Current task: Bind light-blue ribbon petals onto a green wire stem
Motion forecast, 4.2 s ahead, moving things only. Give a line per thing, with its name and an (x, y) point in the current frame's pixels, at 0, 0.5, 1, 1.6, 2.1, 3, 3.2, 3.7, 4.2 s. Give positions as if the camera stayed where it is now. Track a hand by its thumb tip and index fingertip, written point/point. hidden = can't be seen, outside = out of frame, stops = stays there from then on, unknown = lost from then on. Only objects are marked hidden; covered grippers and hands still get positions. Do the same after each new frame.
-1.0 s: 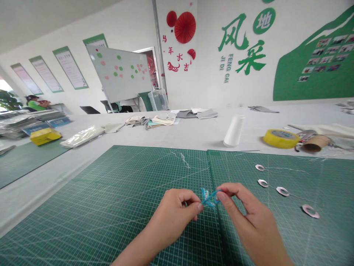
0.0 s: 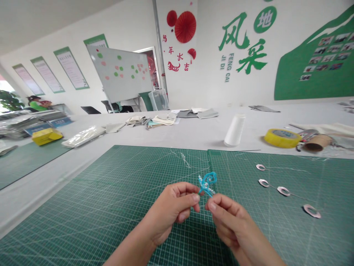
light-blue ribbon flower on green wire stem: (207, 185) (222, 215) (227, 246) (209, 194) (208, 192) (229, 245) (223, 240) (206, 198) (205, 193)
left hand: (201, 194)/(200, 197) (207, 220)/(205, 222) (204, 243)/(206, 251) (197, 202)/(196, 207) (197, 200)/(195, 204) (207, 243)/(210, 253) (200, 236)/(205, 250) (196, 203)/(197, 213) (195, 196)/(196, 206)
right hand: (208, 201)/(210, 213) (208, 207)/(212, 217) (208, 217)/(222, 229) (213, 216)/(209, 226) (214, 214)/(206, 221) (210, 215)/(217, 223) (208, 214)/(220, 226) (212, 216)/(208, 225) (213, 218)/(204, 220)

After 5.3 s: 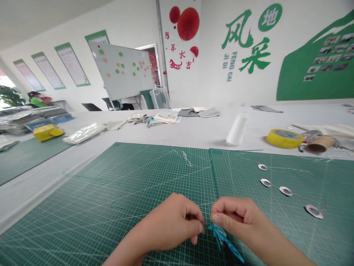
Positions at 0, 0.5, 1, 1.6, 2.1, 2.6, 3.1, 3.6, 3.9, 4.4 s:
light-blue ribbon flower on green wire stem: (222, 236) (207, 192) (209, 187) (229, 248) (210, 209) (204, 187) (223, 217) (226, 249) (208, 206) (206, 187)
left hand: (199, 228)/(204, 243) (198, 199)/(198, 208) (201, 193)/(200, 199) (213, 245)/(216, 257) (199, 217)/(202, 228) (197, 193)/(196, 200) (206, 216)/(207, 224) (204, 247)/(211, 262) (197, 215)/(200, 228) (198, 193)/(197, 200)
right hand: (209, 214)/(214, 229) (219, 213)/(213, 221) (216, 210)/(210, 216) (206, 219)/(209, 229) (214, 212)/(216, 226) (213, 213)/(216, 230) (207, 208)/(212, 220) (207, 214)/(216, 225) (211, 217)/(209, 230) (212, 219)/(207, 228)

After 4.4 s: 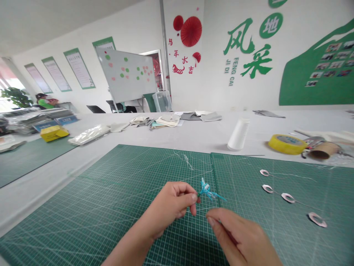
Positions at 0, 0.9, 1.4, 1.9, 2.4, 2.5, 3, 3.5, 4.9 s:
light-blue ribbon flower on green wire stem: (207, 190) (212, 195) (229, 252) (221, 248) (208, 198) (206, 195) (218, 213) (225, 257) (219, 217)
left hand: (199, 196)/(198, 203) (203, 202)/(197, 204) (210, 242)/(211, 252) (200, 239)/(203, 253) (194, 203)/(195, 214) (195, 200)/(196, 209) (205, 209)/(202, 220) (203, 251)/(203, 263) (206, 214)/(203, 224)
right hand: (213, 222)/(208, 231) (208, 210)/(209, 227) (208, 221)/(212, 231) (208, 218)/(214, 233) (212, 225)/(210, 236) (211, 225)/(209, 239) (204, 212)/(208, 223) (207, 225)/(217, 237) (205, 216)/(206, 226)

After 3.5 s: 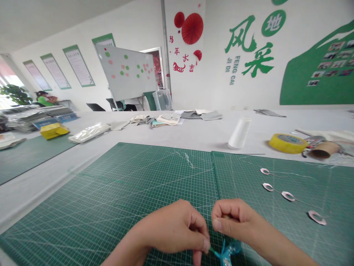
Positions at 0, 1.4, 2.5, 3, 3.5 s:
light-blue ribbon flower on green wire stem: (227, 253) (222, 214) (213, 198) (213, 188) (231, 255)
left hand: (205, 247)/(205, 259) (208, 211)/(206, 221) (200, 203)/(200, 212) (202, 195)/(198, 198) (208, 246)/(208, 250)
right hand: (209, 222)/(219, 234) (207, 213)/(208, 223) (214, 225)/(209, 236) (213, 213)/(212, 224) (210, 221)/(215, 234)

